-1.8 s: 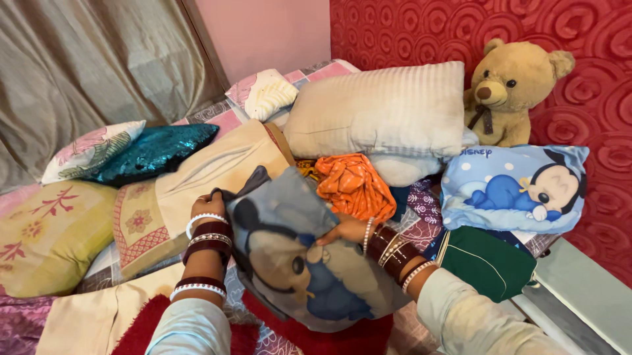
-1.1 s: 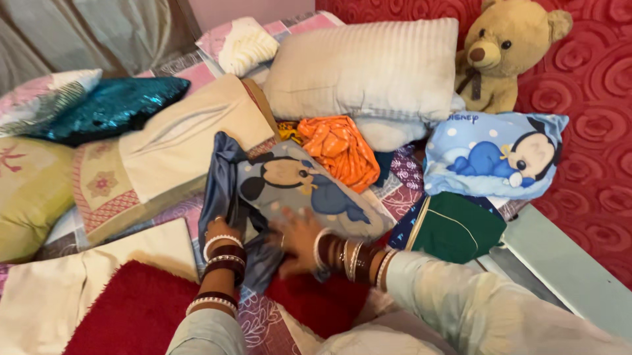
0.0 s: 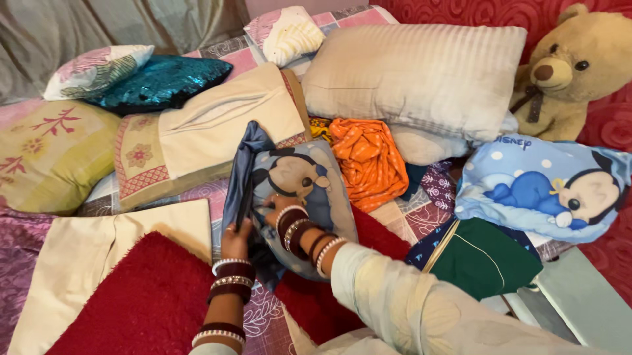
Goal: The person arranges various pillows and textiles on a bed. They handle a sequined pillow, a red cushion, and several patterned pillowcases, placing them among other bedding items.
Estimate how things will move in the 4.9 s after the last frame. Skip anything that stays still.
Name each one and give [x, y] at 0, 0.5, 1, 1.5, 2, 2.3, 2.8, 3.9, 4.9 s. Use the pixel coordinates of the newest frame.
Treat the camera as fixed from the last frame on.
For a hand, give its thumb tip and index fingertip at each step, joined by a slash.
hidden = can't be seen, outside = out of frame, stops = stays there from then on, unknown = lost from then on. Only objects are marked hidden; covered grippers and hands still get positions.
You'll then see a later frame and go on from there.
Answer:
faded grey-blue Mickey Mouse pillow: [301, 205] [293, 220] [287, 224] [291, 226] [300, 222] [302, 220] [297, 213] [303, 191] [286, 196]
slate grey satin pillowcase: [242, 182] [235, 180] [235, 193] [235, 173] [246, 169] [239, 176] [238, 182] [231, 181] [221, 182]
left hand: [248, 227]/[243, 224] [234, 222]/[231, 222] [251, 246]/[239, 249] [245, 201]/[228, 187] [242, 164]/[245, 164] [260, 208]/[249, 197] [249, 243]/[248, 235] [251, 224]/[242, 215] [230, 243]/[220, 228]
right hand: [264, 217]/[268, 206] [266, 271]/[257, 249] [262, 210]/[257, 161] [258, 194]/[259, 194] [263, 219]/[262, 217] [283, 190]/[283, 180] [286, 301]/[263, 265] [263, 198]/[265, 195] [238, 227]/[238, 210]

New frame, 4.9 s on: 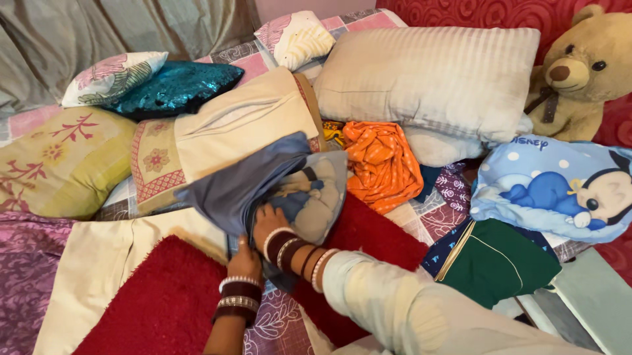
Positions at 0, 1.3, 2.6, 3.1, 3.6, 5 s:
faded grey-blue Mickey Mouse pillow: [304, 202] [226, 148] [320, 209] [316, 198] [306, 194] [313, 211]
slate grey satin pillowcase: [240, 189] [271, 193] [256, 219] [256, 219] [245, 244] [269, 192]
left hand: [250, 250]/[240, 236] [255, 179]/[251, 180] [290, 189]/[289, 180] [270, 214]/[268, 206] [289, 230]/[287, 216] [299, 201]/[294, 199]
right hand: [258, 235]/[257, 217] [260, 162]/[246, 131] [323, 239]/[309, 220] [323, 223]/[316, 213] [324, 195]/[324, 195] [328, 194]/[339, 184]

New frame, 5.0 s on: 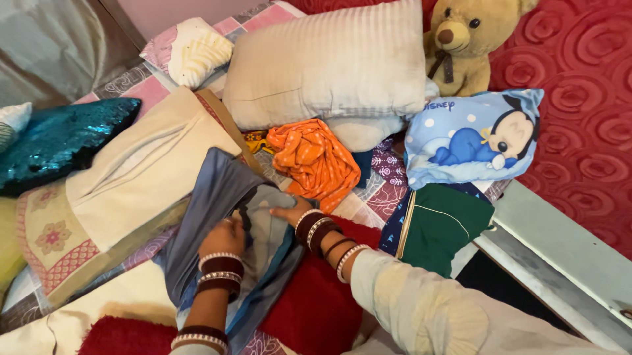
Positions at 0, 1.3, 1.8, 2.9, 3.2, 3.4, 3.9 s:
faded grey-blue Mickey Mouse pillow: [259, 232] [186, 282] [271, 238] [296, 223] [302, 216] [303, 191] [266, 247]
slate grey satin pillowcase: [205, 227] [198, 228] [256, 199] [274, 188] [266, 193] [249, 200] [251, 230]
left hand: [240, 226]/[235, 225] [249, 218]/[258, 212] [242, 265]/[204, 253] [243, 238]/[253, 238] [249, 251]/[247, 255] [245, 258]/[243, 259] [199, 311]/[190, 307]
right hand: [270, 210]/[281, 194] [243, 240]/[236, 234] [316, 180]/[322, 176] [279, 265]/[258, 229] [277, 242]/[261, 227] [239, 216]/[236, 202] [280, 254]/[274, 224]

